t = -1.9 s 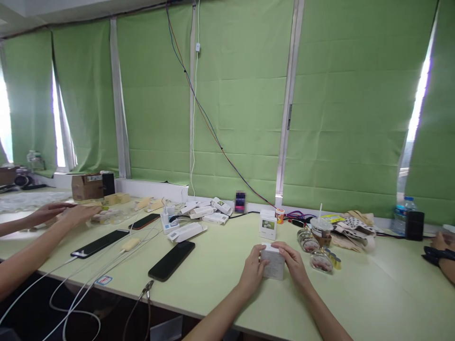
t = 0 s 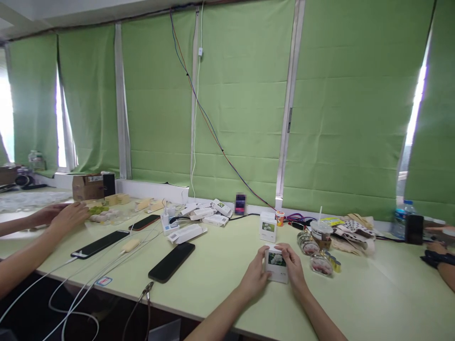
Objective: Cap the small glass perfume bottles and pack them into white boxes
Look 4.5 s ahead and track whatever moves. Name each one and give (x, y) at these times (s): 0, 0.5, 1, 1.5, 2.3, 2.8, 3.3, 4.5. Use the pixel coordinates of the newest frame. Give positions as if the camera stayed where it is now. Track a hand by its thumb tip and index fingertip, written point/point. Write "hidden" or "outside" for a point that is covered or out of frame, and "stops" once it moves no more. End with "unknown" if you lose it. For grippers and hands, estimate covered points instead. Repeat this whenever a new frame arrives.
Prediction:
white box with green picture: (277, 265) (271, 260) (269, 258) (268, 249) (268, 232) (267, 233) (267, 233) hidden
white box with red picture: (188, 234) (188, 234) (188, 234) (188, 234) (188, 234) (188, 234) (188, 234) (268, 245)
left hand: (270, 275)/(270, 249) (263, 271)/(265, 245) (258, 272)/(262, 244) (265, 257)/(255, 233) unknown
right hand: (283, 249)/(276, 250) (287, 249)/(280, 240) (273, 261)/(270, 246) (275, 263)/(272, 253) (273, 243)/(272, 239) (270, 248)/(276, 242) (268, 266)/(269, 256) (275, 245)/(276, 237)

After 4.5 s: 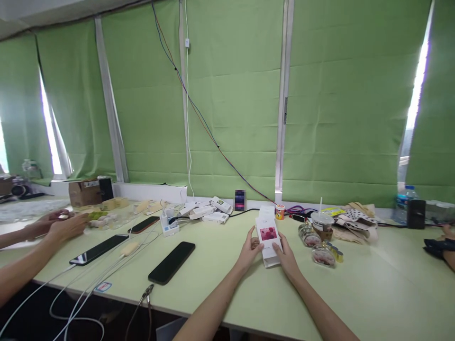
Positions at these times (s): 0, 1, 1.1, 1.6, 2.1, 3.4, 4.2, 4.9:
left hand: (264, 244)/(256, 227) (260, 242)/(264, 238) (259, 243)/(263, 239) (256, 248)/(257, 246) (255, 248)/(256, 246) (257, 248)/(256, 247) (259, 249)/(258, 243) (260, 248)/(259, 242)
right hand: (275, 240)/(276, 232) (272, 245)/(267, 237) (273, 246)/(267, 239) (273, 251)/(268, 243) (272, 251)/(267, 243) (271, 252)/(268, 245) (270, 255)/(265, 247) (270, 256)/(265, 247)

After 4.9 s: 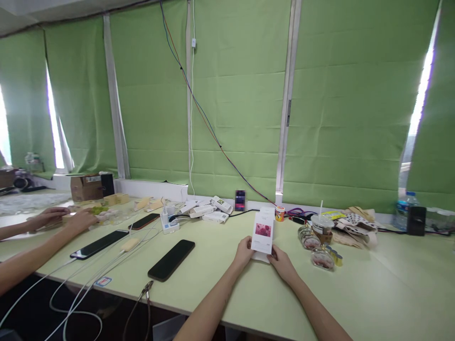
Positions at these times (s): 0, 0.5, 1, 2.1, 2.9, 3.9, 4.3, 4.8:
left hand: (259, 248)/(259, 242) (260, 249)/(259, 242) (268, 253)/(266, 238) (260, 239)/(260, 237) (253, 235)/(247, 230) (266, 259)/(264, 233) (262, 247)/(258, 232) (262, 245)/(256, 231)
right hand: (269, 256)/(265, 248) (269, 256)/(265, 248) (271, 249)/(265, 245) (272, 244)/(264, 246) (265, 255)/(267, 236) (273, 244)/(275, 235) (271, 247)/(270, 232) (272, 244)/(269, 232)

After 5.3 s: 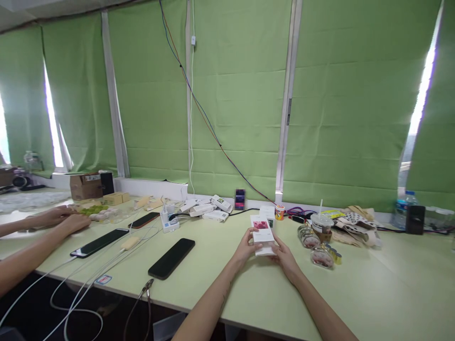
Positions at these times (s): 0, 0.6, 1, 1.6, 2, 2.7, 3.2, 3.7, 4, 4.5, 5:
left hand: (263, 246)/(258, 232) (261, 244)/(258, 231) (260, 244)/(259, 232) (263, 244)/(260, 233) (265, 251)/(261, 232) (264, 245)/(260, 232) (267, 249)/(261, 233) (265, 246)/(260, 234) (265, 247)/(260, 235) (266, 248)/(259, 237) (262, 243)/(246, 220)
right hand: (272, 242)/(271, 231) (269, 246)/(267, 233) (271, 243)/(267, 235) (272, 243)/(266, 237) (272, 243)/(266, 237) (272, 242)/(265, 239) (273, 242)/(266, 240) (273, 242)/(267, 240) (273, 242)/(271, 230) (269, 247)/(267, 234) (270, 246)/(270, 232)

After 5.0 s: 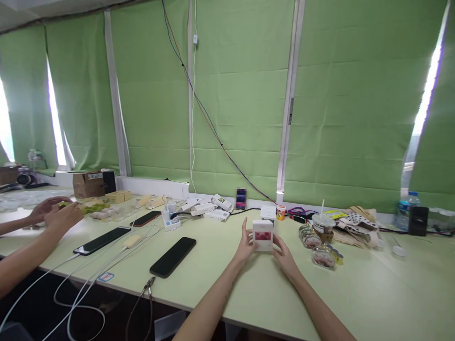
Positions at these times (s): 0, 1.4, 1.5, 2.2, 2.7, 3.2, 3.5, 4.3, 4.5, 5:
white box with red picture: (262, 236) (270, 246) (269, 246) (268, 245) (256, 239) (251, 232) (255, 235) (268, 234) stops
plain white cardboard box insert: (203, 207) (203, 207) (203, 207) (203, 207) (202, 208) (202, 208) (202, 193) (258, 252) (257, 253) (253, 267)
left hand: (263, 243)/(248, 219) (266, 249)/(259, 241) (265, 249)/(258, 241) (267, 249)/(260, 242) (206, 206)/(207, 208) (196, 204)/(191, 210) (201, 202)/(203, 200) (247, 260)/(242, 259) (254, 266)/(245, 252) (262, 286)/(253, 252)
right hand: (271, 246)/(272, 232) (280, 241)/(279, 235) (282, 240)/(281, 237) (276, 242)/(279, 242) (268, 250)/(273, 241) (266, 251)/(266, 243) (267, 248)/(264, 245) (274, 256)/(272, 240) (269, 260)/(264, 247) unknown

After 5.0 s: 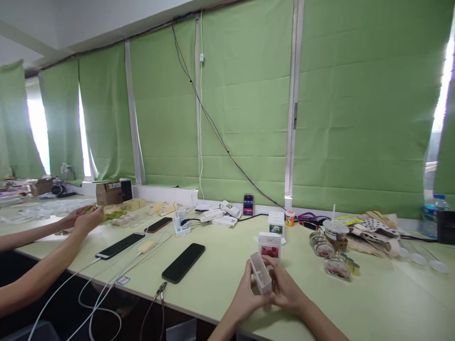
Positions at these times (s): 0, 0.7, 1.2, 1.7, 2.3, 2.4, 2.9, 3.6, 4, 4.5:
white box with red picture: (269, 249) (269, 249) (269, 249) (269, 249) (282, 266) (279, 274) (279, 274) (280, 272) (278, 272) (276, 273)
plain white cardboard box insert: (260, 274) (251, 274) (262, 269) (277, 278) (322, 254) (299, 258) (293, 264) (284, 262) (282, 262) (280, 261)
left hand: (271, 294)/(261, 259) (254, 276)/(249, 255) (256, 286)/(252, 254) (268, 286)/(260, 256) (273, 266)/(274, 258) (275, 267)/(276, 256) (274, 269)/(279, 260) (270, 267)/(275, 262) (268, 262)/(273, 259) (271, 268)/(275, 260)

